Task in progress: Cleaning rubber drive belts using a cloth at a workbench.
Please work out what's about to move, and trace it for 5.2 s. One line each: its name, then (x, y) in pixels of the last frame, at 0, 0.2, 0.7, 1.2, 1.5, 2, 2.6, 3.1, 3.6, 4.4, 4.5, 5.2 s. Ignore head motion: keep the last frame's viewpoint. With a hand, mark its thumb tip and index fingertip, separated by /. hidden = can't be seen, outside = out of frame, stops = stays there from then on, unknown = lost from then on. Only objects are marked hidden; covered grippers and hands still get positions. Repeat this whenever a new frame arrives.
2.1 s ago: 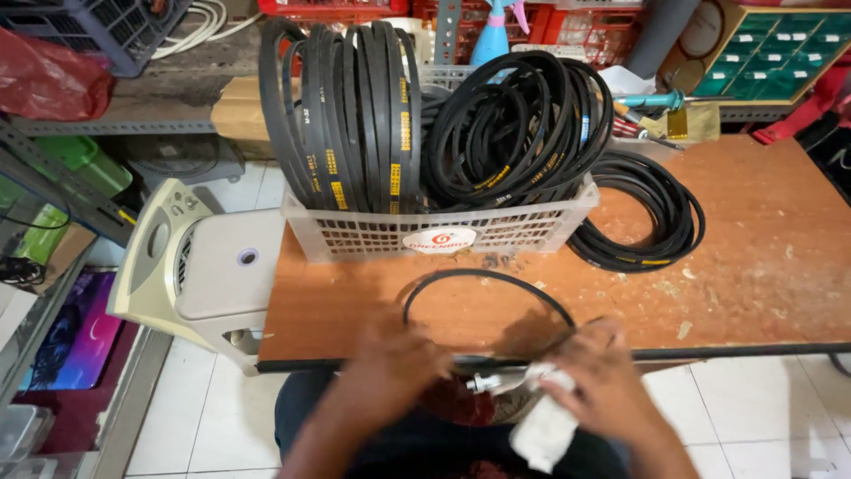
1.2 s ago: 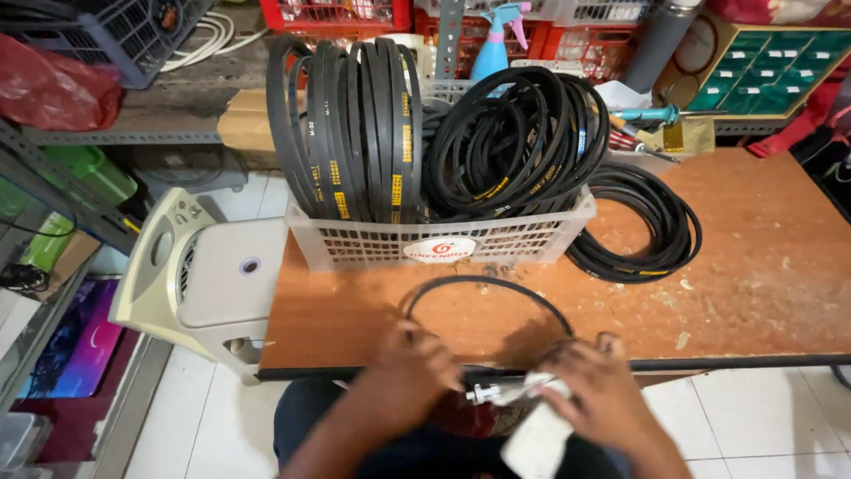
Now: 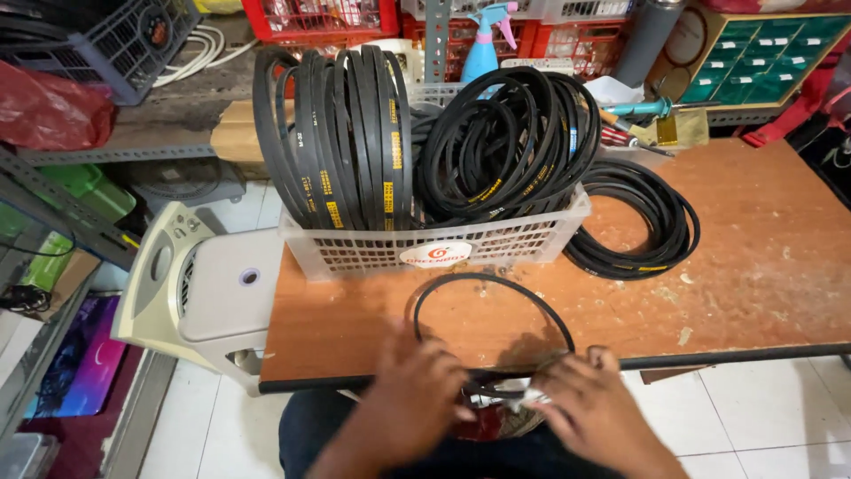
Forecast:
black rubber drive belt: (493, 334) (480, 336) (481, 328) (484, 325) (501, 324) (485, 324) (475, 329) (486, 326) (484, 331) (493, 331) (484, 330) (493, 333)
white cleaning cloth: (535, 399) (525, 440) (526, 429) (530, 421) (529, 385) (509, 394) (509, 429) (532, 426) (534, 439) (510, 412) (532, 436) (548, 393)
left hand: (467, 416)/(460, 378) (464, 394)/(463, 390) (458, 388)/(448, 388) (430, 371)/(452, 354) (466, 383)/(457, 361) (468, 398)/(449, 374) (458, 389)/(459, 389) (453, 378)/(452, 378) (433, 379)/(440, 364) (468, 415)/(464, 405) (443, 397)/(442, 396) (440, 398)/(433, 366)
right hand: (526, 403)/(531, 388) (518, 406)/(523, 385) (524, 399)/(528, 380) (530, 389)/(534, 368) (523, 389)/(528, 372) (508, 398)/(515, 383) (507, 402)/(513, 387) (523, 399)/(531, 378) (522, 400)/(531, 377) (504, 421)/(518, 399) (528, 412)/(534, 387) (537, 402)/(541, 382)

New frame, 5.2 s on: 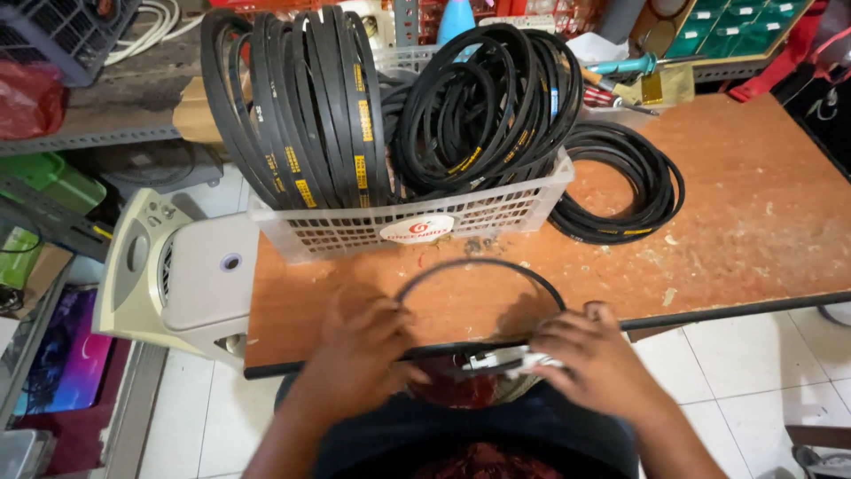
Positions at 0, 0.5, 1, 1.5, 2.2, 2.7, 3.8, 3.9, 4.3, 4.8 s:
black rubber drive belt: (480, 306) (488, 299) (488, 296) (484, 297) (488, 307) (484, 306) (482, 300) (474, 300) (499, 300) (504, 309)
white cleaning cloth: (537, 362) (536, 359) (534, 358) (510, 366) (554, 371) (543, 386) (540, 350) (517, 367) (561, 348) (581, 350)
left hand: (429, 373)/(421, 343) (451, 394)/(444, 336) (444, 376)/(437, 342) (464, 379)/(465, 339) (394, 328)/(408, 320) (398, 339)/(412, 334) (452, 368)/(439, 332) (480, 379)/(469, 346) (446, 376)/(445, 327) (409, 361)/(435, 338)
right hand: (526, 372)/(529, 353) (520, 371)/(530, 350) (515, 370)/(525, 348) (495, 372)/(511, 355) (547, 343)/(552, 323) (539, 353)/(542, 336) (525, 351)/(530, 345) (503, 366)/(513, 355) (546, 347)/(551, 340) (561, 357)/(559, 338)

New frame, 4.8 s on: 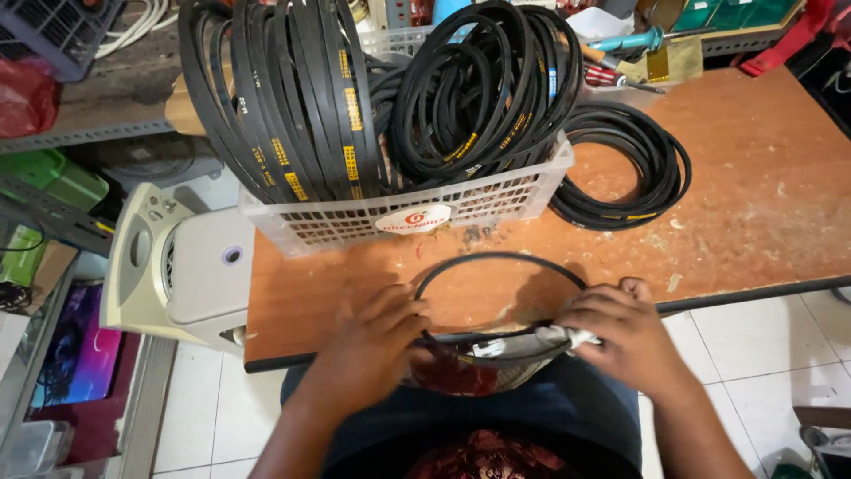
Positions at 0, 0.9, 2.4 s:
black rubber drive belt: (500, 298) (479, 288) (521, 275)
white cleaning cloth: (580, 338) (523, 356) (559, 280)
left hand: (404, 353)/(431, 329) (467, 370)/(478, 356) (387, 263)/(439, 240)
right hand: (559, 346)/(557, 326) (520, 356)/(518, 338) (543, 292)/(545, 282)

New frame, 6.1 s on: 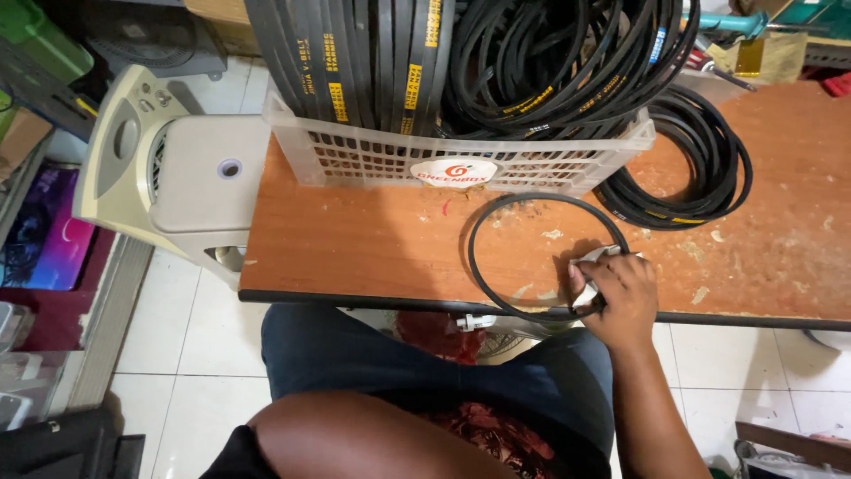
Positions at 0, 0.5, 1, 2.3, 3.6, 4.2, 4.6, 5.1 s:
black rubber drive belt: (548, 255) (547, 256) (550, 256) (548, 252) (525, 225) (509, 230) stops
white cleaning cloth: (593, 277) (590, 276) (592, 278) (587, 282) (609, 263) (579, 271) (583, 258) (569, 263)
right hand: (572, 274)/(578, 268) (570, 276)/(577, 268) (573, 275)/(579, 270) (574, 299)/(569, 283) (604, 275)/(609, 257) (533, 286)/(534, 257) (602, 237)/(619, 214) (578, 274)/(597, 258)

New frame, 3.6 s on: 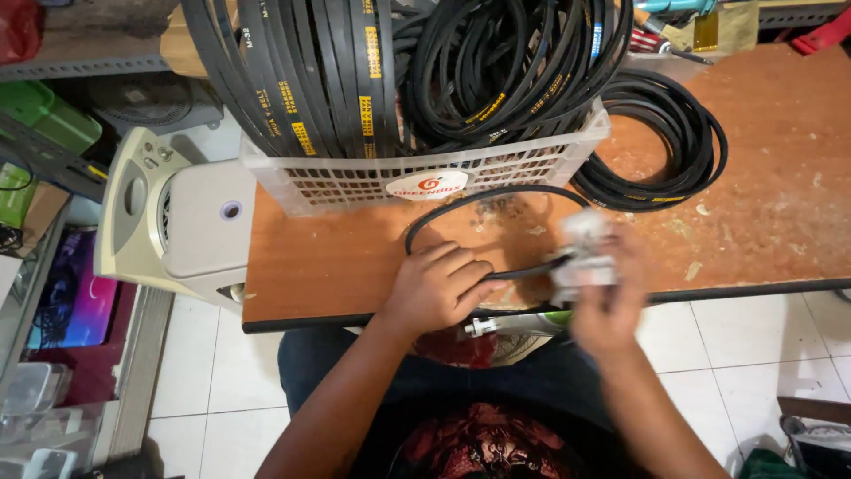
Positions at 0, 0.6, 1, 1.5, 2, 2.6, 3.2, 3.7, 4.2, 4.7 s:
white cleaning cloth: (582, 257) (564, 267) (567, 254) (554, 261) (543, 263) (577, 301) (578, 244) (565, 243) (516, 268) (574, 231)
left hand: (502, 286)/(489, 276) (496, 287)/(480, 283) (496, 288)/(480, 281) (495, 291)/(481, 282) (494, 291)/(479, 283) (492, 292)/(470, 290) (493, 293)/(480, 286) (495, 293)/(483, 284) (493, 293)/(483, 283) (495, 297)/(486, 292)
right hand: (579, 269)/(583, 251) (523, 288)/(520, 259) (582, 231)/(595, 206) (565, 271)/(579, 252) (542, 296)/(543, 268) (602, 314)/(611, 300) (584, 271)/(582, 254) (568, 276)/(569, 255) (526, 301)/(524, 272) (588, 260)/(583, 239)

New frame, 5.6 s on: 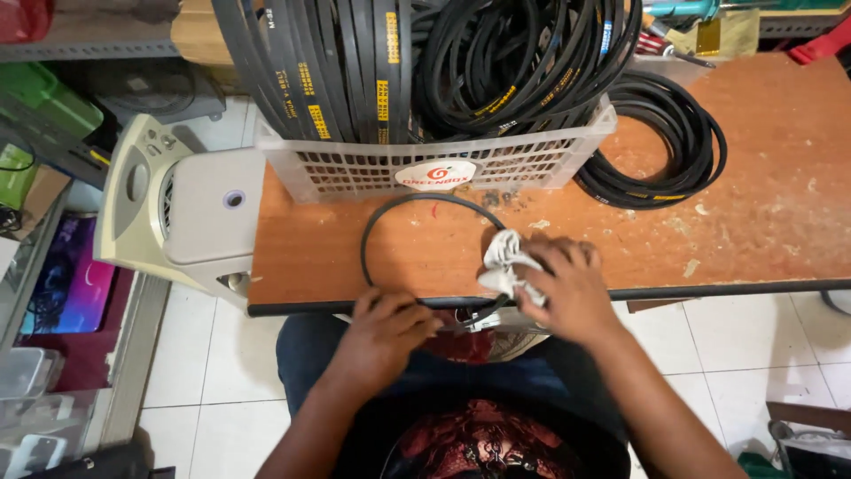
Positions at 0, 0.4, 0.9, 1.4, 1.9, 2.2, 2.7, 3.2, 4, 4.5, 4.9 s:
black rubber drive belt: (439, 259) (457, 270) (492, 244) (497, 259) (513, 259) (566, 266) (695, 135) (654, 138) hidden hidden hidden
white cleaning cloth: (508, 266) (477, 330) (486, 314) (488, 333) (602, 341) (603, 376) (648, 264) (585, 250) (574, 54) (514, 72) hidden
black rubber drive belt: hidden hidden hidden hidden hidden hidden hidden hidden (491, 41) (474, 23) hidden
left hand: (426, 327)/(435, 323) (369, 293)/(392, 288) (407, 261)/(435, 240) (445, 327)/(436, 319) (463, 325)/(450, 318) (487, 347)/(488, 303) (460, 293)/(460, 265) stops
right hand: (514, 291)/(513, 272) (475, 353)/(480, 333) (487, 335)/(493, 312) (505, 348)/(499, 327) (624, 329)/(627, 291) (623, 326)/(606, 327) (686, 206)/(652, 231) (575, 237)/(579, 220) outside outside unknown

